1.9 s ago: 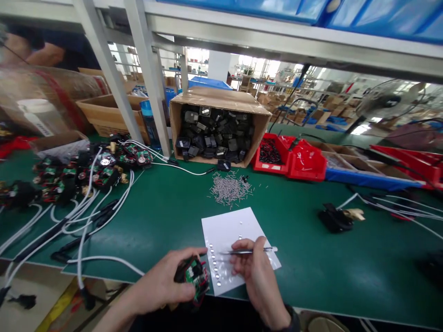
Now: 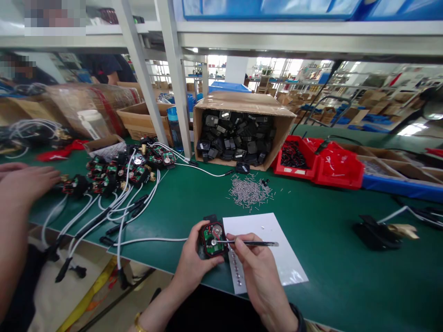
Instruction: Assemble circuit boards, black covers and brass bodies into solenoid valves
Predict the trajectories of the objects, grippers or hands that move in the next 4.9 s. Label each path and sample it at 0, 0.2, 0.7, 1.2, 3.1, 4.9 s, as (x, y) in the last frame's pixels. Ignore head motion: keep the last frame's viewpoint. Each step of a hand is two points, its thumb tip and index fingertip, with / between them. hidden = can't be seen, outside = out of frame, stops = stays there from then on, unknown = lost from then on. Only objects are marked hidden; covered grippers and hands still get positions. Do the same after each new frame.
metal tweezers: (248, 243) (249, 243) (248, 246) (248, 245) hidden (305, 263)
left hand: (222, 258)/(208, 223) (222, 257)/(208, 223) (222, 257)/(208, 223) (222, 258)/(207, 224) (213, 241)/(195, 213) unknown

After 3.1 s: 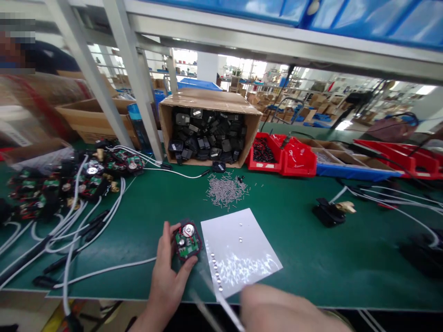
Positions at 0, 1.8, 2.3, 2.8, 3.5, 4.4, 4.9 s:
black valve body with circuit board, brass fitting and white cable: (186, 242) hidden (194, 253) (213, 263) (205, 255) (209, 246) (217, 254)
metal tweezers: hidden (282, 255) (265, 249) (246, 242) hidden (240, 251) (238, 265)
black plastic cover: (219, 167) (219, 167) (270, 249) (234, 253) (220, 250) (215, 246) (220, 258)

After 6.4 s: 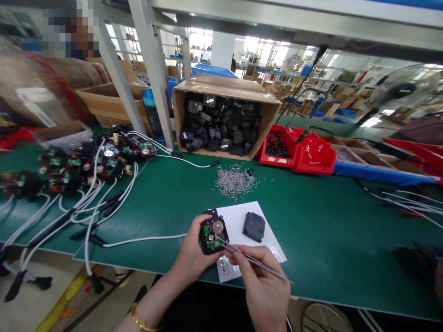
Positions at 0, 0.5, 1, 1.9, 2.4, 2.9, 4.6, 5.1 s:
black valve body with circuit board, brass fitting and white cable: (213, 234) (214, 233) (213, 235) (215, 234) (216, 234) (226, 240) (208, 238) (206, 242)
metal tweezers: (253, 260) (252, 263) (252, 260) (268, 250) hidden hidden hidden (233, 246)
black plastic cover: (254, 226) (254, 226) (254, 226) (254, 226) (251, 224) (243, 235) (218, 235) (210, 244)
left hand: (223, 249)/(212, 219) (224, 249)/(212, 219) (225, 250)/(212, 220) (222, 249)/(212, 219) (223, 250)/(212, 217) (230, 259)/(225, 224) (221, 252)/(204, 220) (205, 227)/(207, 218)
right hand: (236, 254)/(236, 252) (232, 254)/(232, 255) (230, 253)/(232, 255) (255, 244)/(253, 244) (244, 228)/(254, 210) (245, 233)/(240, 219) unknown

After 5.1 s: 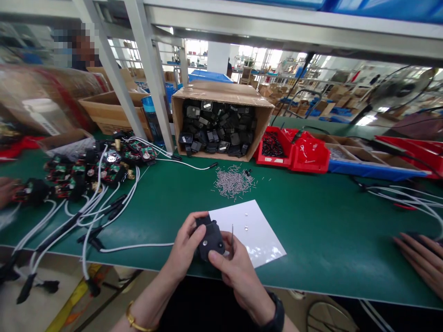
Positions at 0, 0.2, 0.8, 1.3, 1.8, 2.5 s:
black valve body with circuit board, brass fitting and white cable: (207, 240) (206, 241) (221, 230) (226, 235) stops
metal tweezers: (232, 242) (230, 241) (253, 201) (264, 182) (258, 179) (251, 180)
black plastic cover: (211, 242) (210, 242) (221, 238) (228, 242) stops
left hand: (205, 225)/(207, 218) (203, 224)/(206, 226) (221, 240)/(213, 216) (203, 235)/(214, 215) (218, 188)/(215, 190) (201, 199)/(201, 203)
right hand: (210, 252)/(214, 236) (207, 252)/(212, 236) (238, 236)/(225, 225) (257, 187)/(259, 188) (254, 186)/(256, 187) (249, 186)/(251, 186)

